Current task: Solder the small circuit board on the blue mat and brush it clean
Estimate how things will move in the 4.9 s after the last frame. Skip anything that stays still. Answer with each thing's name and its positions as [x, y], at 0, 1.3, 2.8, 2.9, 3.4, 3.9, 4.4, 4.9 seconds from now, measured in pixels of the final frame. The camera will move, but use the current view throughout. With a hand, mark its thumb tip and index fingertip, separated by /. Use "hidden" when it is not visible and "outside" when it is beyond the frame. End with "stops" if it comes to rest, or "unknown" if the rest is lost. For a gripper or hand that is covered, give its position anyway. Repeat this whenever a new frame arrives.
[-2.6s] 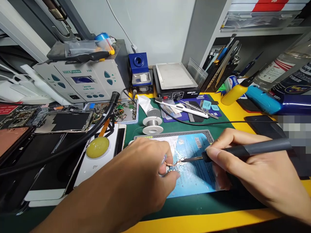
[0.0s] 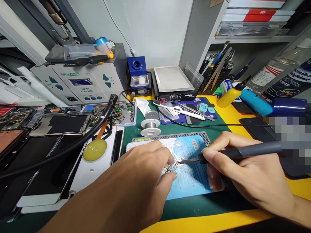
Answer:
soldering iron with grey handle: [234, 153] [235, 153] [235, 153] [235, 153] [236, 143] [233, 143] [232, 144] [231, 145]
small circuit board: [172, 168] hidden [173, 164] [173, 164] [176, 159] [174, 161] stops
small round spool of desoldering wick: hidden hidden [161, 166] [161, 166] [159, 165] [155, 161] hidden hidden
left hand: [167, 171]/[169, 173] [162, 177]/[164, 191] [165, 168]/[163, 172] [164, 168]/[163, 171] [165, 163]/[166, 173] [162, 158]/[164, 165] [166, 165]/[168, 163] [165, 162]/[167, 165]
right hand: [201, 148]/[216, 165] [202, 146]/[215, 164] [202, 145]/[216, 164] [202, 147]/[217, 165] [210, 137]/[221, 154] [205, 136]/[220, 154] [202, 137]/[214, 155] [204, 136]/[214, 157]

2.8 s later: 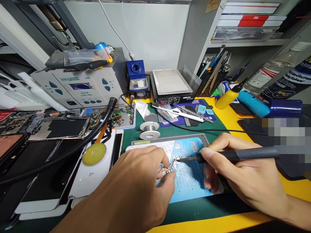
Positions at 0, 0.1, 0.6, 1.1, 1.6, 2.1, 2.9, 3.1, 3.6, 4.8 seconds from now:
soldering iron with grey handle: [232, 155] [232, 155] [233, 145] [230, 145] [229, 146] stops
small round spool of desoldering wick: [160, 169] [160, 169] [158, 168] [154, 165] hidden hidden hidden hidden hidden hidden
left hand: [164, 172]/[163, 176] [163, 172]/[162, 174] [164, 166]/[165, 176] [161, 161]/[163, 168] [165, 168]/[167, 166] [164, 165]/[166, 168] [165, 165]/[164, 174] [165, 163]/[167, 169] [171, 163]/[168, 167] [164, 164]/[165, 172]
right hand: [200, 148]/[214, 167] [200, 150]/[215, 168] [207, 139]/[218, 157] [203, 138]/[218, 157] [200, 140]/[213, 157] [202, 139]/[213, 159] [200, 139]/[211, 158] [201, 139]/[211, 158] [199, 139]/[215, 158] [199, 140]/[211, 158]

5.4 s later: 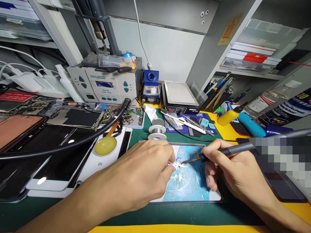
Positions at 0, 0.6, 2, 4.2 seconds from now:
soldering iron with grey handle: [233, 150] [232, 151] [235, 142] [236, 137]
left hand: [170, 162]/[172, 167] [169, 162]/[171, 168] [170, 164]/[169, 168] [176, 146]/[174, 150]
right hand: [201, 146]/[210, 161] [201, 146]/[210, 161] [209, 141]/[216, 152] [209, 138]/[217, 149]

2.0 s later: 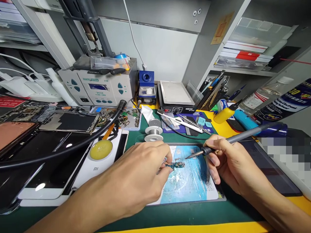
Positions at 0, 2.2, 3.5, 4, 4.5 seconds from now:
soldering iron with grey handle: [230, 140] [231, 136] [229, 135] [230, 136] [236, 133]
left hand: [167, 165]/[166, 169] [171, 148]/[170, 151] [162, 161]/[167, 143] [164, 160]/[167, 144] [173, 155]/[171, 156]
right hand: [205, 140]/[212, 151] [205, 137]/[213, 148] [206, 137]/[211, 143] [210, 138]/[208, 141] [212, 139]/[209, 143]

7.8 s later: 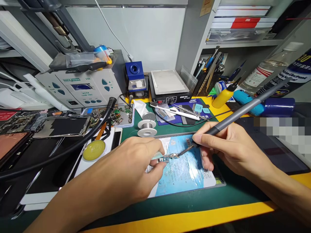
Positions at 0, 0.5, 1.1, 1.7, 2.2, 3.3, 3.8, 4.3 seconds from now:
soldering iron with grey handle: [227, 121] [231, 125] [234, 130] [231, 140] [230, 141] [230, 144] [229, 142] [231, 145]
left hand: [158, 161]/[157, 162] [159, 162]/[153, 169] stops
right hand: [195, 144]/[201, 146] [193, 142]/[201, 148] [195, 140]/[203, 148] [194, 139]/[202, 150] [196, 141]/[203, 152] [196, 143]/[202, 152] [196, 142]/[202, 151] [196, 144]/[203, 154]

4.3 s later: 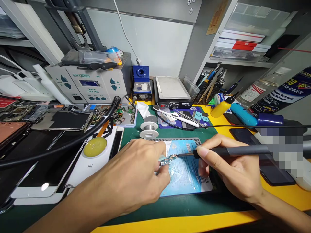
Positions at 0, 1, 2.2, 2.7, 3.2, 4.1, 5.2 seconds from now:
soldering iron with grey handle: [229, 151] [232, 155] [232, 155] [233, 157] stops

